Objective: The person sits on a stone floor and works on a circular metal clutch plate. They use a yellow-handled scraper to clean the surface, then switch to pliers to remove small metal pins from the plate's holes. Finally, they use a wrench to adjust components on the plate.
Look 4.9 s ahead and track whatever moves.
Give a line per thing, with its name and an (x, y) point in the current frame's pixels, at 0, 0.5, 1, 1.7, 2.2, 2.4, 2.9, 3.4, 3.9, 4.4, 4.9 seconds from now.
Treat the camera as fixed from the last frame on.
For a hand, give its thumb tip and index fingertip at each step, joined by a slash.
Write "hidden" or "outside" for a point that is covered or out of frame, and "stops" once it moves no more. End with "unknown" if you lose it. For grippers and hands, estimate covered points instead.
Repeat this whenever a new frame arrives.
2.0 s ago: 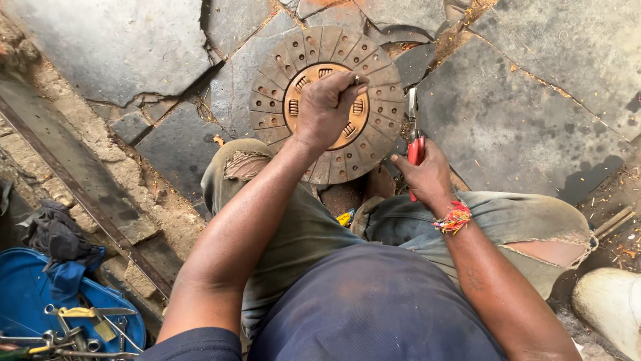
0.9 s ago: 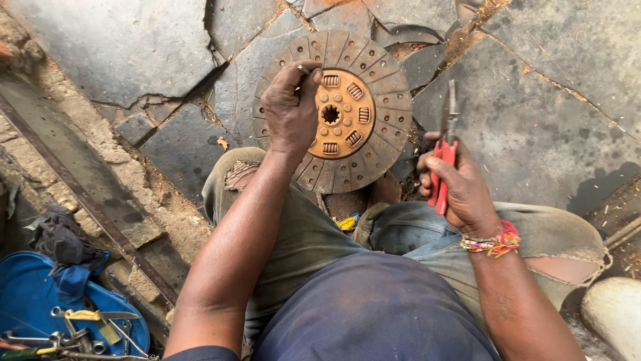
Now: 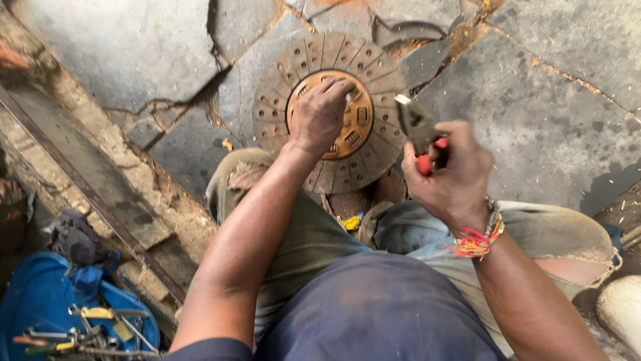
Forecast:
round clutch plate: (330, 113) (330, 113) (330, 113) (330, 113) (333, 104) (333, 104) (339, 99) stops
red-handled pliers: (425, 138) (413, 114) (438, 129) (450, 116) (409, 126) (402, 135) (438, 119) (429, 155) (437, 174) (426, 167) (438, 185)
thin metal punch: (349, 98) (349, 91) (363, 107) (348, 158) (263, 143) (251, 145) (364, 135) (369, 137) (373, 137) (380, 147) (375, 140)
left hand: (341, 94)/(352, 82) (344, 98)/(350, 89) (372, 118)/(363, 116) (335, 184)/(345, 178) (272, 137)/(276, 140) (256, 136)/(264, 133) (354, 150)/(374, 123) (366, 155)/(379, 130) (370, 152)/(382, 129) (381, 167)/(392, 144) (373, 156)/(387, 134)
right hand: (407, 147)/(436, 133) (399, 138)/(426, 131) (415, 154)/(441, 148) (428, 151)/(455, 141) (395, 161)/(414, 146) (390, 165)/(409, 148) (411, 145)/(428, 130) (407, 167)/(428, 154) (409, 182)/(429, 169) (411, 174)/(430, 165) (413, 189)/(436, 186)

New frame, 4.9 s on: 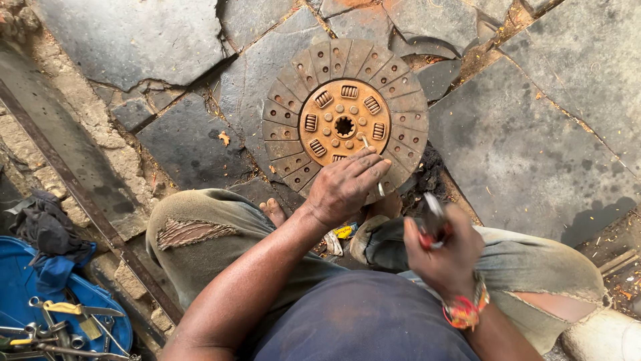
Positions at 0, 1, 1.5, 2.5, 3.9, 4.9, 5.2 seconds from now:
red-handled pliers: (433, 223) (437, 153) (403, 170) (390, 165) (395, 180) (385, 163) (389, 164)
thin metal punch: (374, 165) (304, 97) (266, 110) (266, 127) (270, 133) (260, 134) (260, 129)
left hand: (368, 182)/(386, 162) (317, 98)/(324, 94) (291, 117)/(271, 115) (285, 133)/(266, 132) (289, 136)/(271, 133) (279, 133)/(269, 132) (281, 130)/(269, 125)
right hand: (407, 223)/(431, 224) (410, 182)/(420, 146) (382, 184)/(379, 185) (366, 173)/(377, 174) (375, 183)/(384, 185) (368, 173)/(374, 185) (376, 182)/(377, 190)

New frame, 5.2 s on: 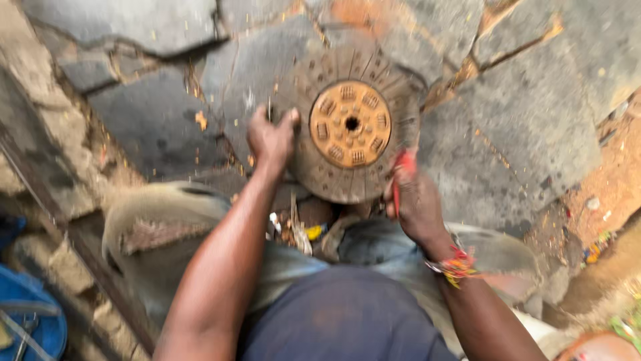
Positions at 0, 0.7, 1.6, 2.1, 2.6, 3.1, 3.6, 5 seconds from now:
red-handled pliers: (406, 158) (415, 159) (383, 149) (419, 161) (407, 157) (402, 159) (384, 170) (365, 158)
thin metal punch: (269, 110) (270, 125) (272, 141) (266, 119) (263, 116) (265, 112) (270, 116) (269, 110)
left hand: (294, 115)/(276, 109) (295, 131)/(283, 132) (296, 147)/(274, 144) (289, 120)/(279, 122) (283, 113)/(279, 121) (288, 107)/(279, 113) (292, 110)/(283, 113) (288, 109)/(278, 109)
right hand: (397, 172)/(386, 182) (399, 163)/(390, 172) (394, 155)/(392, 169) (395, 181)/(386, 184) (398, 175)/(381, 188) (395, 171)/(386, 187) (390, 175)/(370, 200) (379, 174)/(386, 189)

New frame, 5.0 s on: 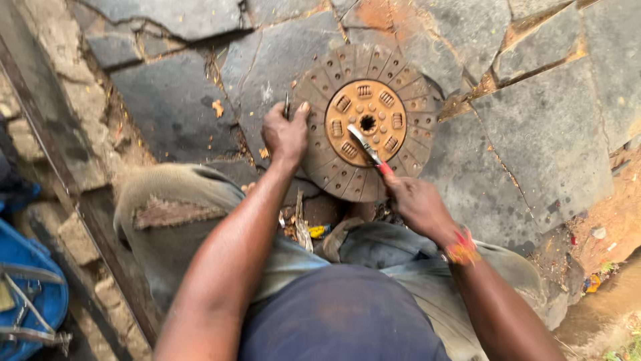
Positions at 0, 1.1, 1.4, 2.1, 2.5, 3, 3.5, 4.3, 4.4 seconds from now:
round clutch plate: (367, 122) (358, 129) (362, 134) (369, 119) (374, 118) (295, 210) stops
red-handled pliers: (377, 160) (399, 164) (404, 175) (385, 149) (419, 138) (403, 147) (356, 195) (54, 297) (18, 303)
thin metal punch: (286, 106) (286, 104) (285, 109) (280, 129) (287, 101) (287, 91) hidden hidden hidden
left hand: (305, 107)/(295, 106) (301, 107)/(297, 107) (301, 107)/(296, 109) (299, 124)/(291, 131) (304, 105)/(293, 108) (306, 101)/(292, 98) (302, 139)/(302, 133) outside outside
right hand: (389, 177)/(394, 194) (395, 168)/(396, 179) (407, 178)/(409, 190) (406, 175)/(413, 183) (418, 169)/(414, 176) (416, 179)/(408, 192) (314, 214)/(318, 214) outside/(43, 328) (96, 360)/(86, 324)

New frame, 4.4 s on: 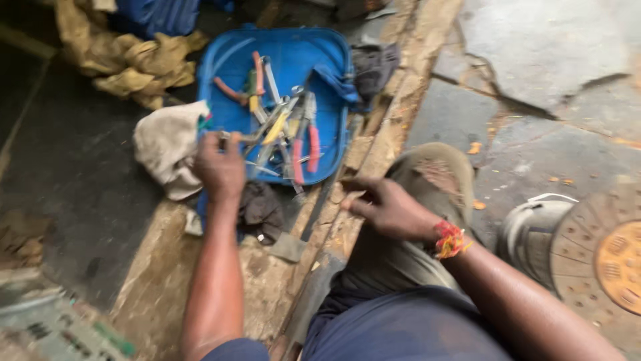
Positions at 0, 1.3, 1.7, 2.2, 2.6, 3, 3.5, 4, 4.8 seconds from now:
round clutch plate: (611, 263) (577, 293) (581, 289) (581, 295) (578, 297) (584, 292) (575, 296) (578, 294) (574, 288)
long steel bolt: (232, 137) outside outside outside outside outside outside outside outside
left hand: (235, 135)/(226, 139) (551, 244)/(533, 227) (560, 244)/(540, 226) (554, 247)/(537, 228) (554, 247)/(535, 227) (557, 247)/(541, 228) (555, 246)/(540, 227) (558, 247)/(541, 229) (557, 240)/(537, 223)
right hand: (345, 207)/(342, 185) outside outside outside outside outside outside outside outside

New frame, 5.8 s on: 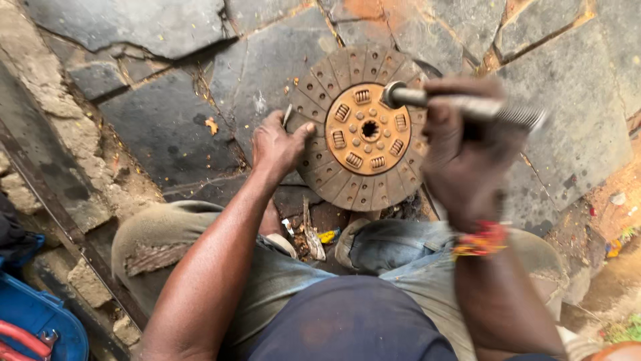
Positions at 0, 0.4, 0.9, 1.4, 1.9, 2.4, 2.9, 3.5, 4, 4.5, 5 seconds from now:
thin metal punch: (286, 116) (290, 118) (274, 102) (349, 133) (348, 131) (369, 140) (394, 87) (391, 75) (384, 89) (392, 78) (387, 86)
long steel bolt: (463, 105) (454, 107) (445, 155) (439, 189) (449, 188) (463, 149) (372, 141) (372, 141) (372, 141) (372, 141) hidden
left hand: (310, 127)/(292, 120) (314, 124)/(295, 115) (289, 107)/(282, 112) (357, 135)/(356, 127) (350, 131)/(351, 131) (377, 147)/(373, 139) (314, 114)/(303, 113) (312, 115)/(303, 116) stops
right hand: (443, 113)/(440, 104) (408, 110)/(405, 114) (423, 149)/(422, 169) (406, 185)/(403, 192) (411, 185)/(416, 175) (375, 153)/(372, 136) (381, 97)/(378, 96) (367, 105)/(367, 106) (367, 102)/(365, 106) (367, 111)/(367, 109) (374, 102)/(374, 102)

